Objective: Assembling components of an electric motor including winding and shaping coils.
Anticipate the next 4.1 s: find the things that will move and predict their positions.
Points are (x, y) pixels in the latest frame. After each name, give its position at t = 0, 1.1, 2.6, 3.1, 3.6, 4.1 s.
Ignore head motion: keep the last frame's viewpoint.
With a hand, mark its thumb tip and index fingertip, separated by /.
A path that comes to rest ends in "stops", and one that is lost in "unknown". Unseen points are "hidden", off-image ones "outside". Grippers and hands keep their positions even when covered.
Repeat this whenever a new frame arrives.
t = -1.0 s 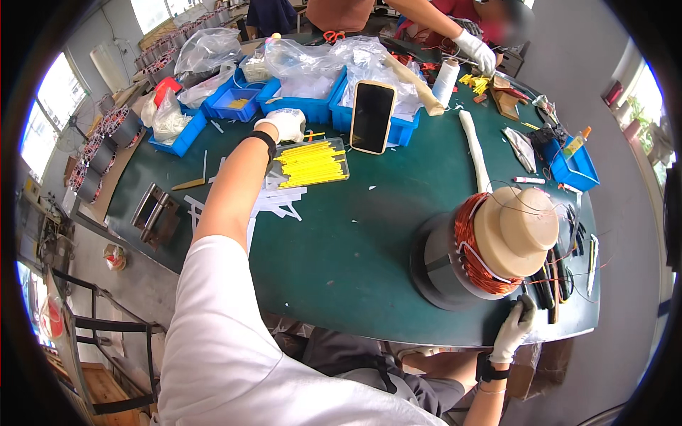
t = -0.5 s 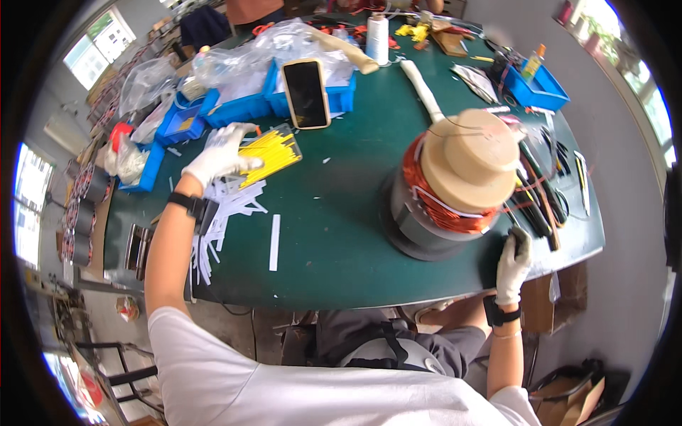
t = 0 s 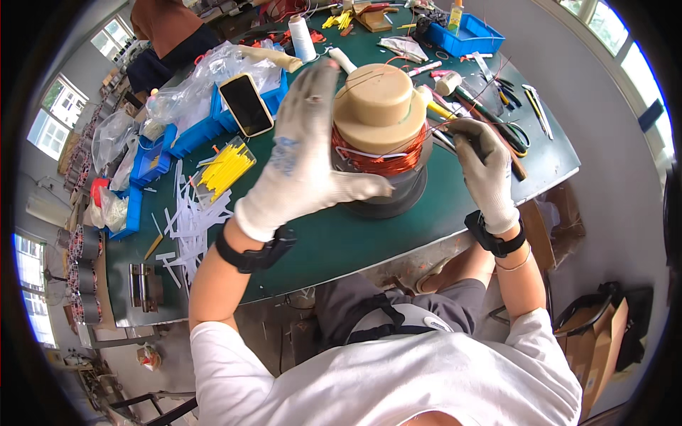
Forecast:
beige stepped coil-shaping plug: (379, 104) (371, 116) (351, 26) stops
motor stator with copper windings: (380, 160) (371, 167) (378, 161) (378, 115) (373, 75) (373, 75)
left hand: (384, 193)/(334, 63) (309, 159)/(299, 122) (339, 245)/(306, 177) (226, 55)/(254, 57) (153, 115)/(161, 118) (330, 166)/(340, 150)
right hand: (460, 137)/(455, 122) (388, 146)/(365, 84) (501, 144)/(496, 169) (431, 99)/(415, 91) (575, 64)/(535, 29) (425, 138)/(417, 137)

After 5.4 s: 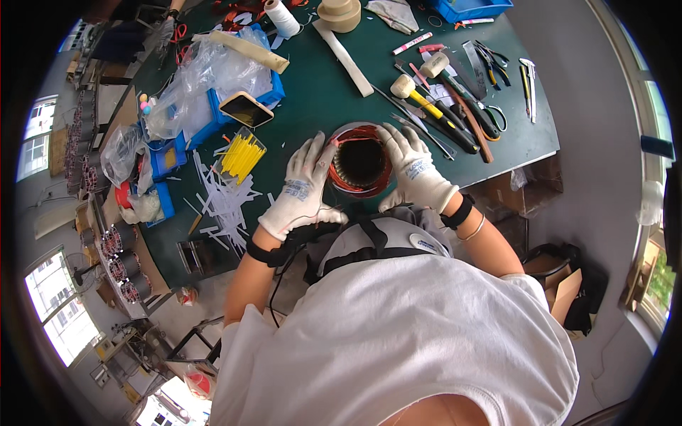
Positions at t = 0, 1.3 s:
left hand: (344, 214)/(334, 142) (376, 168)/(379, 149)
right hand: (382, 206)/(383, 126) (353, 185)/(348, 182)

